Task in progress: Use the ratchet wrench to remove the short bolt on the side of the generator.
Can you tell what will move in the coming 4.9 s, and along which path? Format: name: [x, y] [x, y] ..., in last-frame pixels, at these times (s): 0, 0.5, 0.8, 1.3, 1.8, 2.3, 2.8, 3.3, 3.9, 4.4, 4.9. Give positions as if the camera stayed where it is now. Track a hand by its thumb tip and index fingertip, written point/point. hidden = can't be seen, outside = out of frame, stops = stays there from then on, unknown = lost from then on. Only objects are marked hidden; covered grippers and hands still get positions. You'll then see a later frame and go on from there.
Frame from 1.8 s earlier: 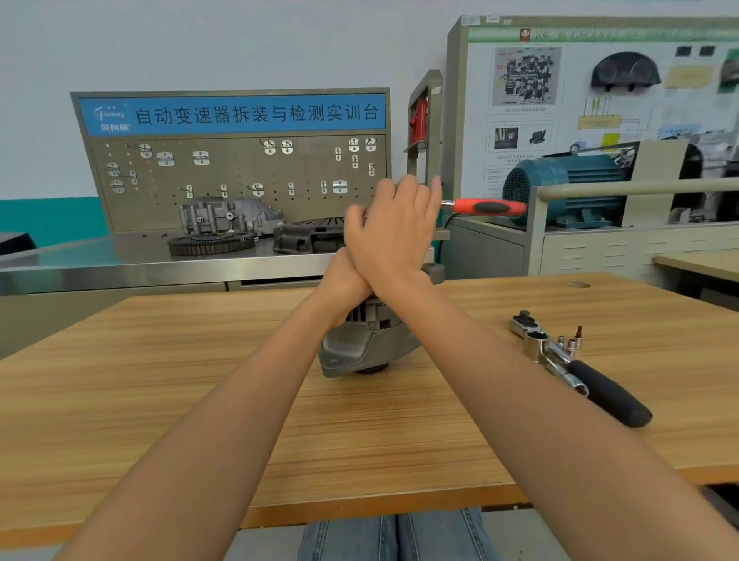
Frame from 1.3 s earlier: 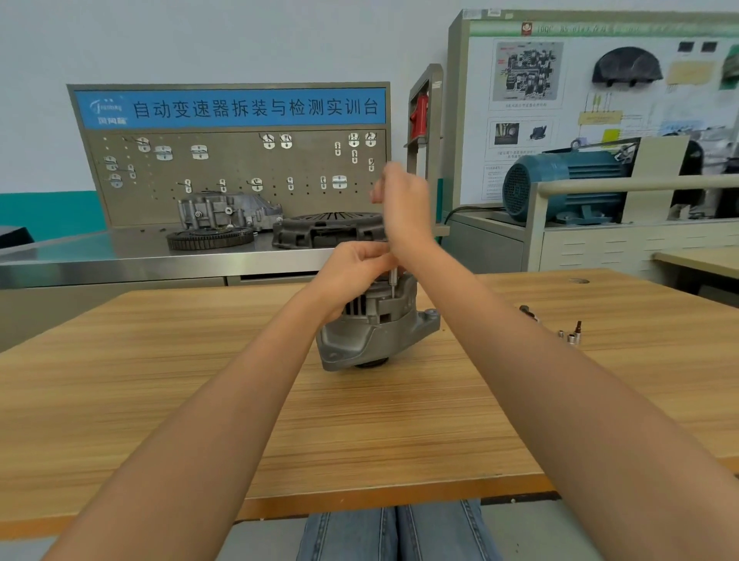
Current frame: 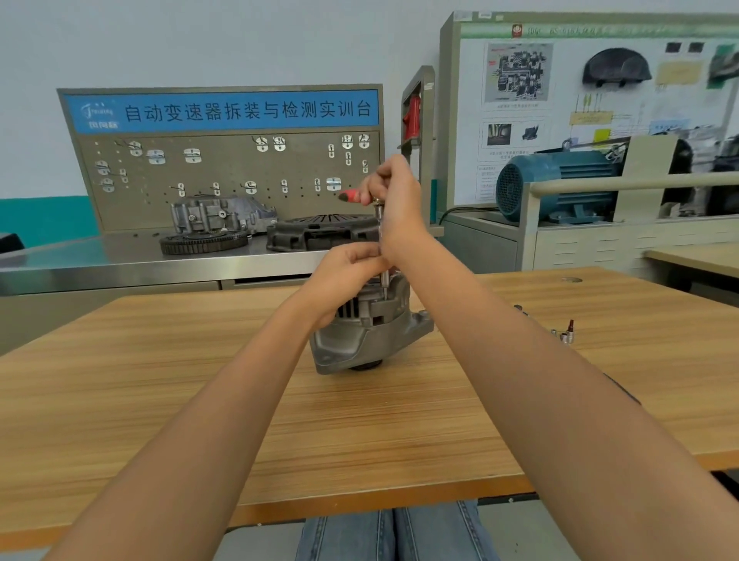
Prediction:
red-handled ratchet wrench with extension socket: [378, 206] [419, 191] [377, 205] [383, 210] [420, 192] [447, 197] [386, 213] [426, 190] [420, 195] [380, 209] [434, 198]
left hand: [394, 261]/[403, 252] [376, 262]/[385, 266] [396, 258]/[404, 258] [396, 252]/[409, 256] [381, 262]/[390, 264] [369, 264]/[377, 266] [384, 265]/[395, 266] [372, 269]/[386, 268] [382, 264]/[393, 262] [392, 253]/[396, 244] [372, 268]/[376, 270]
right hand: [378, 168]/[380, 188] [363, 175]/[358, 208] [391, 168]/[377, 194] [380, 169]/[382, 195] [362, 176]/[366, 205] [355, 202]/[365, 202] [368, 176]/[364, 201] [355, 191]/[358, 206] [363, 178]/[366, 208] [383, 175]/[378, 193] [356, 191]/[363, 203]

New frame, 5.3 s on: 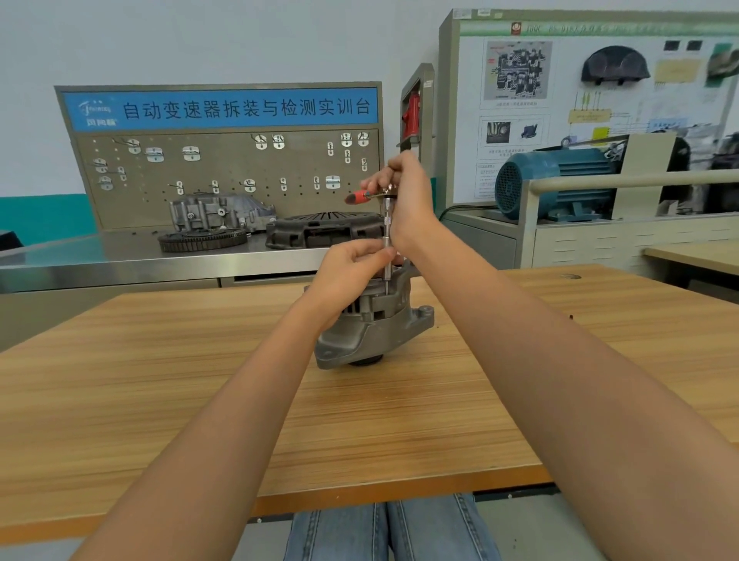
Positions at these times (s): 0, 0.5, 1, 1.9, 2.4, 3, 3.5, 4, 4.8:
red-handled ratchet wrench with extension socket: [385, 201] [439, 201] [380, 205] [437, 187] [381, 201] [440, 188] [382, 202] [440, 188] [384, 199]
left hand: [394, 247]/[403, 245] [396, 255]/[391, 254] [389, 237]/[404, 237] [376, 247]/[389, 246] [387, 237]/[401, 236] [368, 255]/[375, 260] [387, 238]/[407, 241] [366, 261]/[373, 265] [385, 252]/[393, 250]
right hand: [387, 167]/[380, 186] [380, 179]/[376, 204] [369, 167]/[365, 195] [356, 178]/[358, 200] [377, 163]/[370, 189] [353, 183]/[359, 196] [378, 168]/[380, 185] [359, 194]/[369, 196] [361, 169]/[361, 199]

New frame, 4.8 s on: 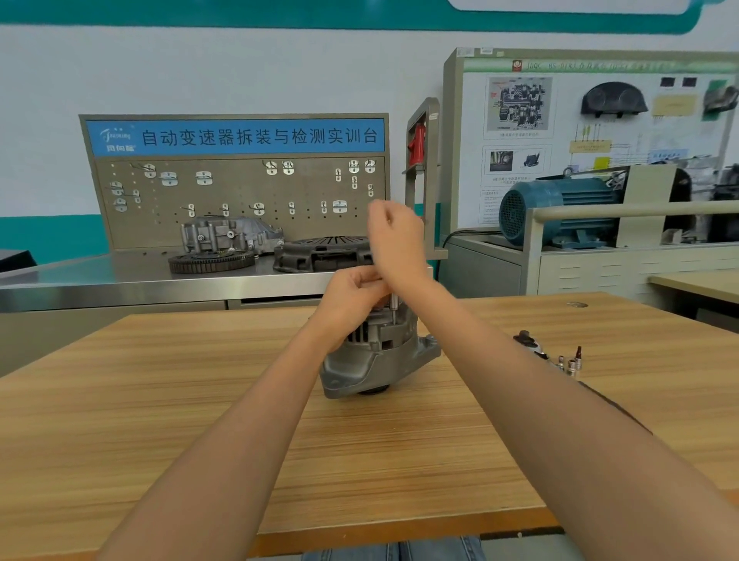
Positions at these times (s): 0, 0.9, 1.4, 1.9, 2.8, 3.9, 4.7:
red-handled ratchet wrench with extension socket: [394, 231] [393, 233] [429, 219] [425, 220] [426, 223] [450, 224] [385, 230]
left hand: [394, 282]/[402, 281] [396, 281]/[405, 278] [396, 279]/[407, 276] [382, 288]/[394, 293] [391, 285]/[400, 287] [381, 289]/[390, 292] [392, 278]/[405, 268]
right hand: [372, 203]/[372, 232] [379, 198]/[374, 228] [375, 199]/[381, 230] [367, 214]/[369, 238] [373, 213]/[373, 236] [371, 225]/[378, 224] [382, 198]/[371, 226]

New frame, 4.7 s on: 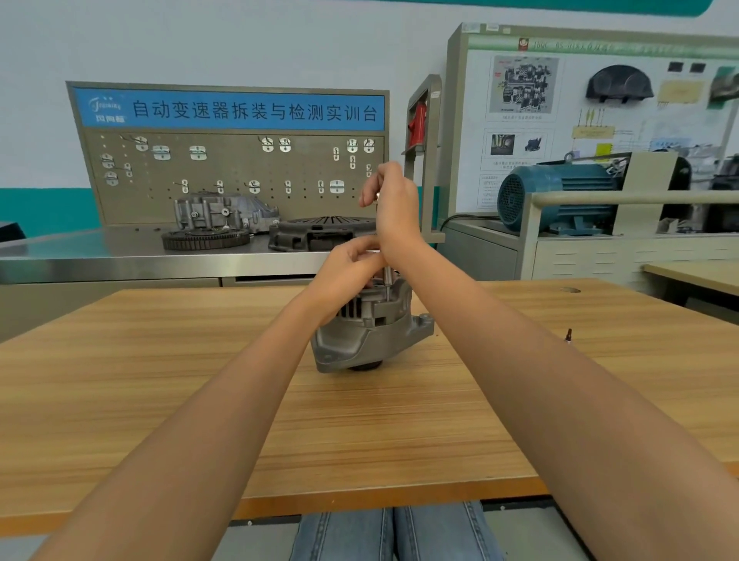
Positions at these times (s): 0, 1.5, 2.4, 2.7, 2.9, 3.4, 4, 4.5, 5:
red-handled ratchet wrench with extension socket: [381, 206] [425, 194] [431, 196] [388, 202] [384, 203] [440, 191] [381, 203] [434, 196] [384, 204]
left hand: [387, 255]/[401, 245] [389, 259]/[399, 259] [390, 262]/[397, 259] [396, 250]/[405, 247] [394, 256]/[400, 249] [374, 257]/[385, 257] [397, 258]/[408, 254] [381, 262]/[392, 258] [396, 259]/[407, 260]
right hand: [380, 172]/[367, 201] [371, 181]/[368, 208] [371, 178]/[373, 208] [389, 166]/[393, 187] [385, 171]/[377, 196] [356, 187]/[359, 200] [387, 169]/[380, 186] [365, 195]/[366, 203] [388, 171]/[375, 196]

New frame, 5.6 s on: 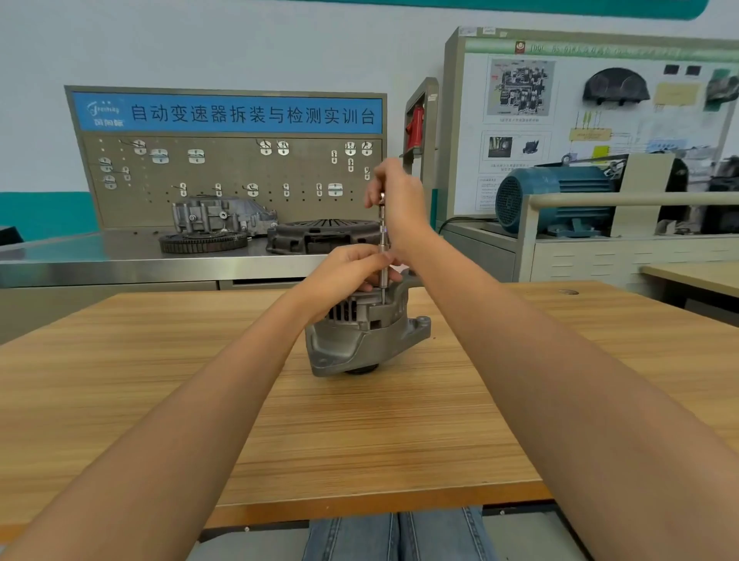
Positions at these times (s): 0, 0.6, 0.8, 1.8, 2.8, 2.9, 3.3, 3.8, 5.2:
red-handled ratchet wrench with extension socket: [382, 208] [450, 202] [431, 198] [436, 196] [390, 215] [386, 215] [381, 211] [386, 212] [372, 202]
left hand: [393, 251]/[406, 260] [375, 263]/[384, 263] [386, 259]/[394, 269] [378, 263]/[389, 266] [392, 258]/[400, 263] [397, 252]/[405, 260] [383, 264]/[393, 261] [390, 263]/[401, 264] [388, 259]/[396, 251]
right hand: [376, 170]/[376, 197] [356, 210]/[372, 199] [363, 177]/[368, 209] [363, 180]/[362, 212] [380, 167]/[373, 200] [390, 163]/[385, 191] [374, 174]/[361, 200] [374, 175]/[360, 207] [380, 173]/[359, 198]

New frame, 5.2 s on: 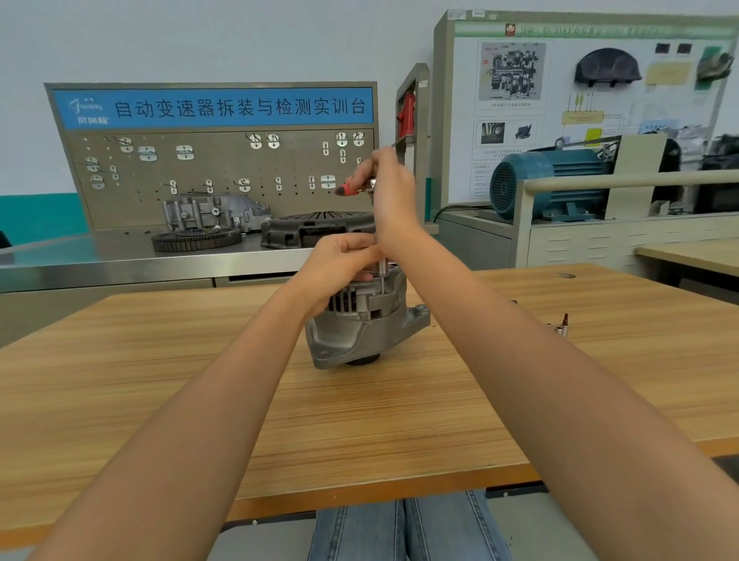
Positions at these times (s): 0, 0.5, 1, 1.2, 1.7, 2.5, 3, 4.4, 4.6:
red-handled ratchet wrench with extension socket: [367, 190] [430, 181] [376, 198] [450, 189] [414, 179] [443, 183] [382, 202] [377, 198] [449, 186]
left hand: [386, 247]/[393, 240] [373, 255]/[382, 253] [386, 251]/[391, 245] [373, 245]/[379, 239] [376, 248]/[384, 244] [376, 243]/[383, 229] [391, 246]/[394, 242] [379, 251]/[387, 247] [371, 248]/[381, 243]
right hand: [374, 160]/[354, 186] [352, 180]/[357, 192] [372, 160]/[361, 187] [354, 202]/[369, 180] [345, 179]/[347, 190] [352, 197]/[370, 179] [366, 163]/[372, 186] [367, 159]/[355, 188] [357, 195]/[370, 184]

